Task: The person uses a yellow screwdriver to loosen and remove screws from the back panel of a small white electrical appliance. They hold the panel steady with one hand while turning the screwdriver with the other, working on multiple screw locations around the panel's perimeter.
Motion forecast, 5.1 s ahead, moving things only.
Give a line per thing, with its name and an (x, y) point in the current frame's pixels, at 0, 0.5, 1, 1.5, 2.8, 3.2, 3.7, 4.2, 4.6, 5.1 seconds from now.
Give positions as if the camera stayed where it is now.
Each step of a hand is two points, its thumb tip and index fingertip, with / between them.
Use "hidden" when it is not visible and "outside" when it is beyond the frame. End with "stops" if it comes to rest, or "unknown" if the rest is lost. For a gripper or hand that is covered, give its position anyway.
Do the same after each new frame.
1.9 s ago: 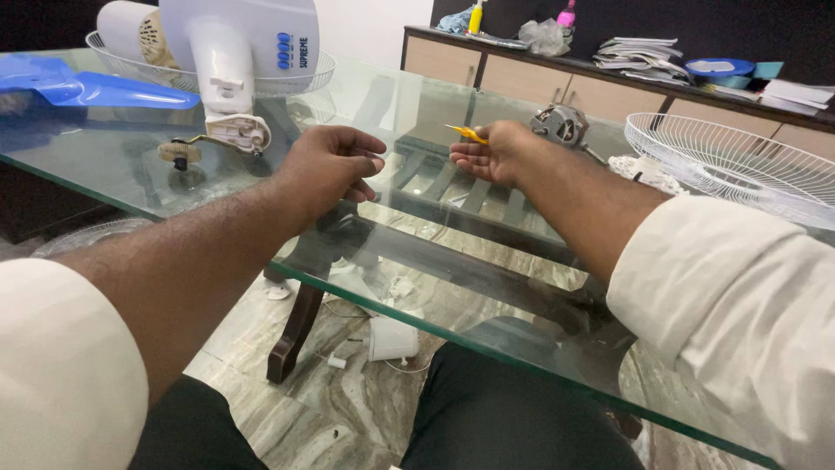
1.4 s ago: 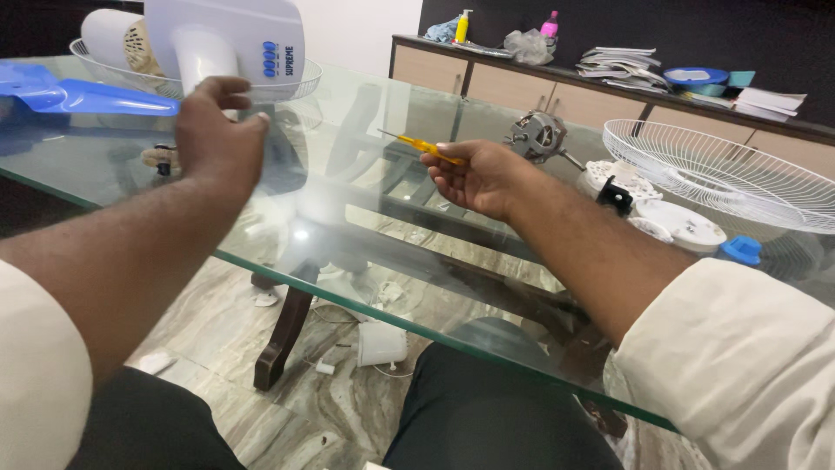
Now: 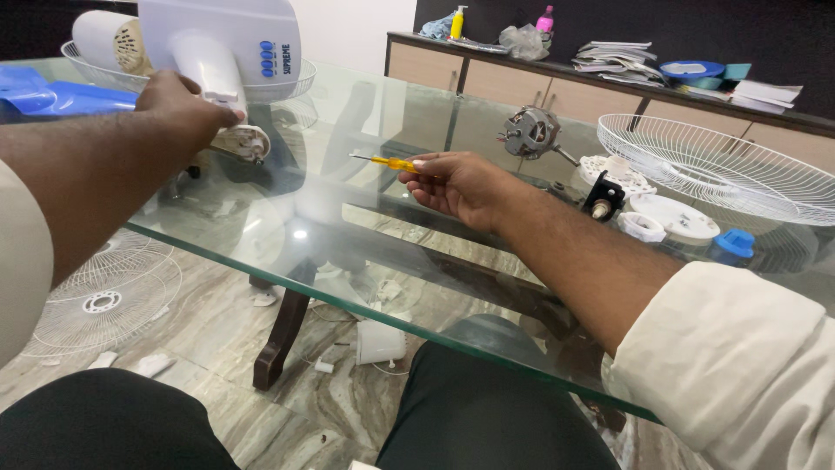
yellow screwdriver: (390, 162) (389, 162) (390, 155) (419, 128) (511, 152) (513, 144) (533, 116) (533, 118) (510, 123) (503, 127)
white fan stand with dark vented base panel: (217, 59) (214, 57) (187, 35) (222, 32) (407, 21) (410, 46) (409, 77) (410, 89) (386, 119) (391, 111)
small metal screw: hidden hidden hidden hidden hidden hidden (408, 121) (344, 156) (325, 201) (325, 187)
left hand: (237, 115)/(192, 102) (233, 91)/(193, 121) (217, 74)/(197, 100) (268, 106)/(236, 98) (309, 151)/(302, 74) (299, 154)/(304, 84) (287, 155)/(275, 103) (278, 151)/(268, 128) (245, 99)/(269, 131) (351, 155)/(322, 133)
right hand: (418, 160)/(406, 167) (419, 159)/(406, 166) (419, 156)/(405, 161) (431, 134)/(412, 142) (508, 130)/(477, 136) (523, 111)/(477, 119) (507, 102)/(472, 121) (503, 105)/(470, 119) (477, 114)/(456, 124) (474, 127)/(464, 139)

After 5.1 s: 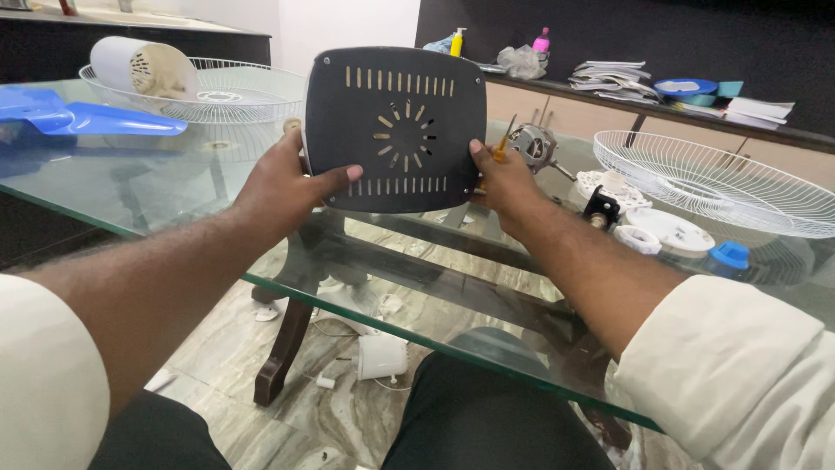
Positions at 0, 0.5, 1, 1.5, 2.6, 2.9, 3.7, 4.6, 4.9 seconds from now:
yellow screwdriver: (502, 144) (508, 134) (401, 169) (377, 209) stops
left hand: (356, 170)/(329, 149) (350, 177)/(322, 147) (335, 165)/(327, 155) (338, 167)/(321, 164) (340, 174)/(329, 173) (339, 174)/(330, 173) (344, 176)/(331, 177) stops
right hand: (474, 143)/(464, 154) (480, 135)/(484, 145) (393, 203)/(400, 201) (386, 219)/(392, 219) (385, 209)/(395, 212) (385, 211)/(393, 210) (380, 200)/(397, 234) (372, 209)/(393, 220) (366, 217)/(388, 212)

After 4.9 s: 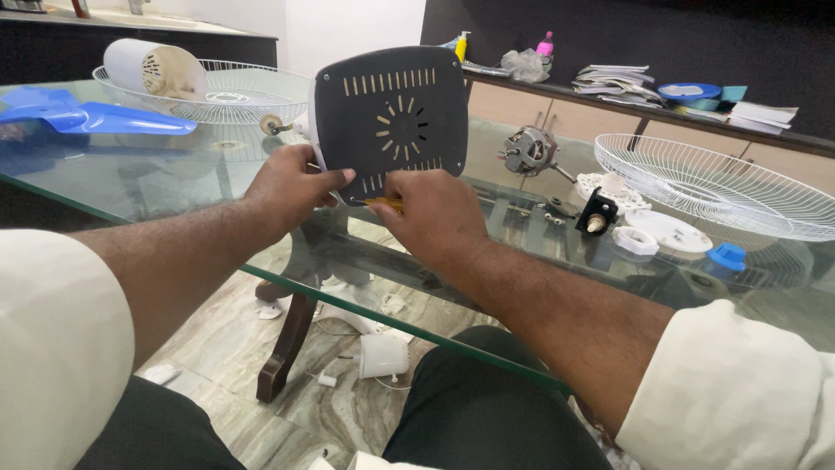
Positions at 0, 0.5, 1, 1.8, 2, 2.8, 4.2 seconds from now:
yellow screwdriver: (380, 201) (379, 203) (454, 210) (546, 218) (544, 219) (378, 203) (381, 204)
right hand: (371, 213)/(392, 208) (386, 194)/(392, 213) (487, 225)/(508, 228) (549, 232)/(571, 255) (546, 229)/(570, 254) (384, 206)/(391, 221) (388, 198)/(395, 226)

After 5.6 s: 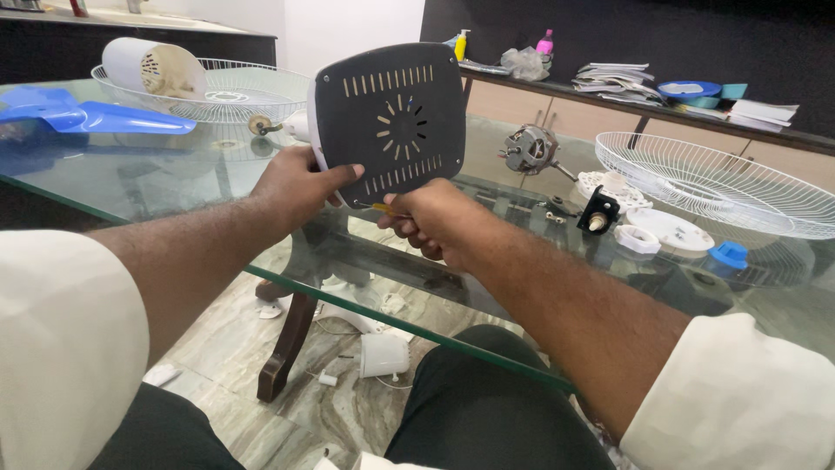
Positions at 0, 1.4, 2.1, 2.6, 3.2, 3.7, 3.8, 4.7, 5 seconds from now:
yellow screwdriver: (384, 208) (391, 195) (395, 197) (400, 203) (402, 203) (388, 199) (386, 201) (384, 203) (393, 203)
right hand: (387, 201)/(383, 226) (396, 170)/(397, 222) (374, 194)/(394, 218) (379, 205)/(403, 215) (374, 205)/(400, 205) (381, 184)/(399, 205) (390, 177)/(401, 219) (381, 189)/(402, 212) (385, 207)/(406, 207)

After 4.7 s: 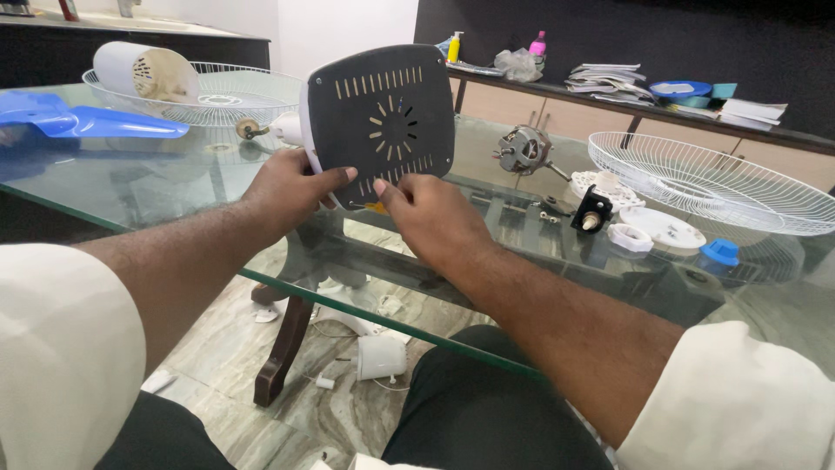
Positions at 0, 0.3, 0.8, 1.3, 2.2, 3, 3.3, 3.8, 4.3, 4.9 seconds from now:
yellow screwdriver: (377, 206) (387, 206) (396, 208) (385, 204) stops
right hand: (374, 192)/(396, 216) (379, 211)/(399, 210) (372, 208)/(399, 206) (364, 211)/(374, 203) (367, 193)/(399, 213) (378, 198)/(398, 209) (370, 207)/(381, 200) (377, 205)/(395, 203) (381, 183)/(403, 202) (385, 194)/(409, 205)

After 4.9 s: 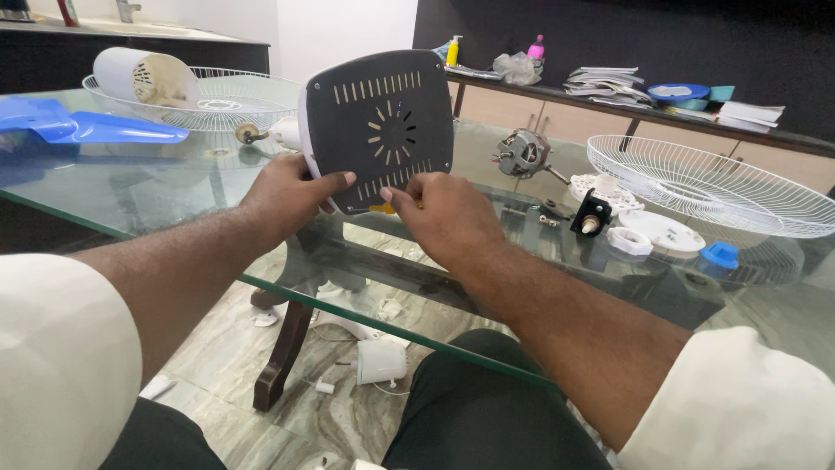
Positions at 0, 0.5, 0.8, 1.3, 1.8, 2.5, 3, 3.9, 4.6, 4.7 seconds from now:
yellow screwdriver: (385, 208) (394, 203) (389, 199) (386, 208) (395, 206) (363, 191) (358, 190) (382, 189) (508, 181) (510, 181)
left hand: (348, 178)/(334, 190) (349, 178)/(334, 190) (348, 176)/(334, 189) (350, 177)/(335, 188) (351, 178)/(337, 190) (348, 188)/(341, 186) (351, 185)/(339, 184) (346, 181)/(336, 183) (334, 175)/(325, 168) (333, 174)/(325, 167)
right hand: (383, 197)/(408, 208) (379, 200)/(403, 203) (377, 207)/(390, 202) (403, 216)/(400, 210) (411, 221)/(409, 206) (349, 214)/(374, 214) (351, 211)/(362, 209) (376, 212)/(386, 200) (505, 205)/(516, 187) (504, 204)/(516, 187)

